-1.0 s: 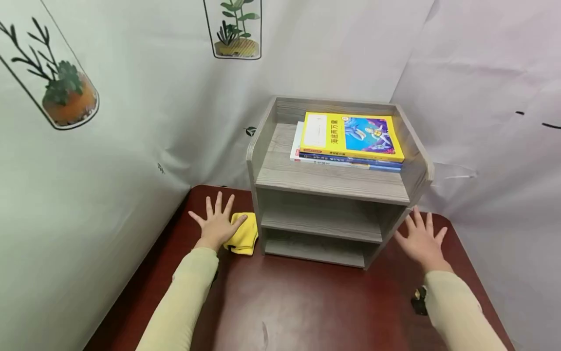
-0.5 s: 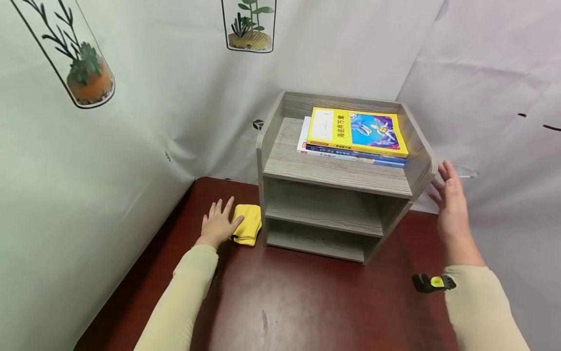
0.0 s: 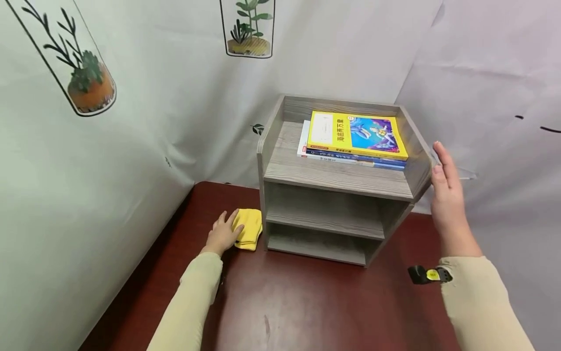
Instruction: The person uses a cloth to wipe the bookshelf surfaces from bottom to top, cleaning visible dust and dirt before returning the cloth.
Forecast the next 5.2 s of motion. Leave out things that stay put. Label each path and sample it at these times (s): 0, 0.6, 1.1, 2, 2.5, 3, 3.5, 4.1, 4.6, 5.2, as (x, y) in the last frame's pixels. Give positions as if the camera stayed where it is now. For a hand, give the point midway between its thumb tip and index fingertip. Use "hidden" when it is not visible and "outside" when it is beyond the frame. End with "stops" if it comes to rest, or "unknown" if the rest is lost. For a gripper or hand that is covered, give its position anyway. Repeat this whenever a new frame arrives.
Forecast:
yellow cleaning cloth: (248, 229) (248, 228) (251, 227) (253, 220) (253, 219) (248, 221) (249, 242) (282, 237) (280, 232) (279, 230)
left hand: (235, 217) (232, 216) (242, 222) (254, 232) (249, 227) (241, 223) (239, 245) (270, 249) (274, 238) (274, 235)
right hand: (440, 151) (424, 156) stops

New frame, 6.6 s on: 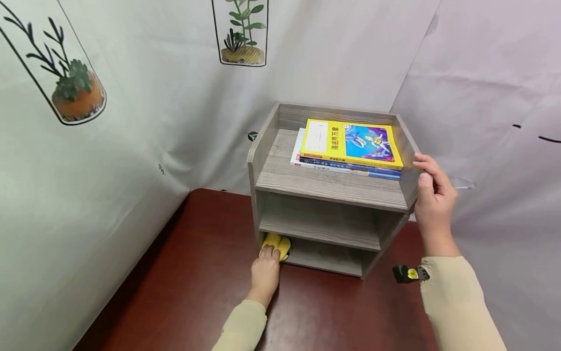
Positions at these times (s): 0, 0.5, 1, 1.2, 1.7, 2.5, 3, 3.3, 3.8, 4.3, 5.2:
yellow cleaning cloth: (277, 246) (277, 245) (279, 246) (285, 247) (298, 249) (310, 251) (317, 251) (322, 253) (330, 255) (338, 257) (343, 257)
left hand: (271, 259) (272, 256) (276, 257) (281, 257) (297, 258) (309, 259) (317, 262) (322, 264) (330, 264) (339, 266) (344, 267)

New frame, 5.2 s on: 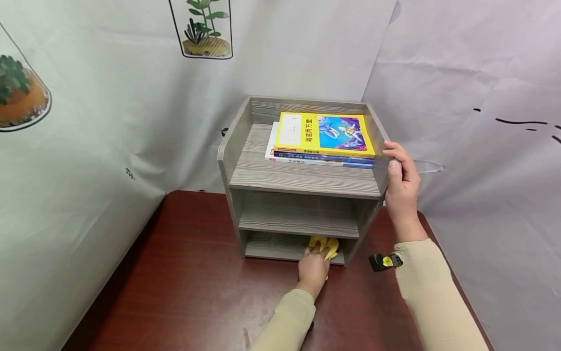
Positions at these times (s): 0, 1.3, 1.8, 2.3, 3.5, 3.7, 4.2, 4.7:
yellow cleaning cloth: (324, 248) (334, 249) (337, 254) (339, 256) (345, 255) stops
left hand: (326, 257) (338, 259) (338, 255) (338, 254) (341, 245) stops

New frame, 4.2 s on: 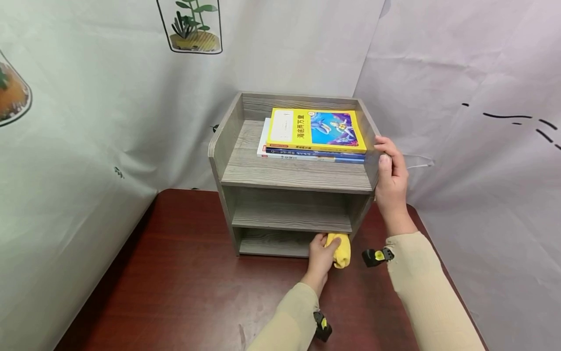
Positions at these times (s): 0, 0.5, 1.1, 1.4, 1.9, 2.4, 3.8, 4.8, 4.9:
yellow cleaning cloth: (339, 249) (339, 249) (339, 250) (332, 253) (315, 261) (323, 222) (361, 213) (356, 216) (355, 217)
left hand: (335, 238) (335, 239) (337, 242) (329, 244) (313, 253) (316, 213) (365, 206) (358, 212) (357, 214)

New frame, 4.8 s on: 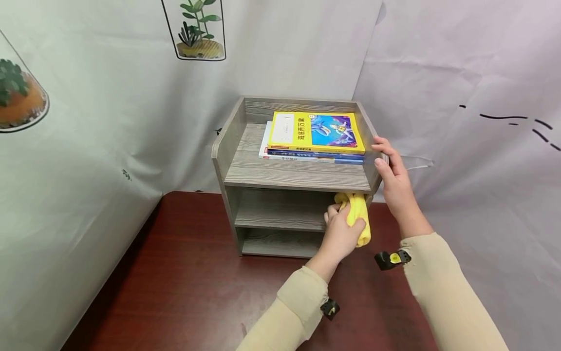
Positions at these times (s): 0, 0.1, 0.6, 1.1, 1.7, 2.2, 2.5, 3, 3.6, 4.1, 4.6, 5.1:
yellow cleaning cloth: (355, 215) (355, 216) (351, 221) (347, 221) (344, 216) (339, 214) (331, 213) (317, 211) (306, 211) (295, 209) (287, 209) (278, 207)
left hand: (357, 212) (356, 213) (352, 222) (351, 227) (347, 225) (342, 225) (333, 224) (319, 223) (307, 221) (294, 219) (287, 218) (275, 217)

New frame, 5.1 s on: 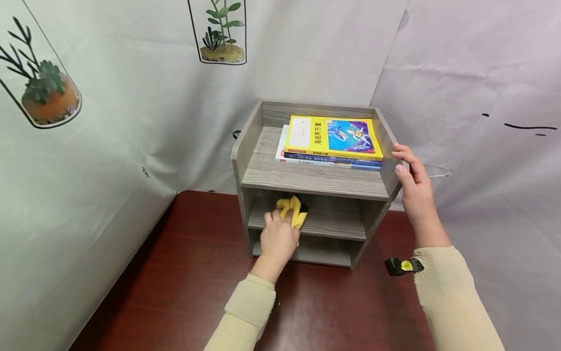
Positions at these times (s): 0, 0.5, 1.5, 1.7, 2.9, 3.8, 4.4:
yellow cleaning cloth: (292, 211) (276, 210) (265, 209) (265, 209) (262, 202) (260, 200) (274, 208)
left hand: (289, 221) (273, 220) (261, 219) (261, 218) (254, 212) (252, 204) (262, 218)

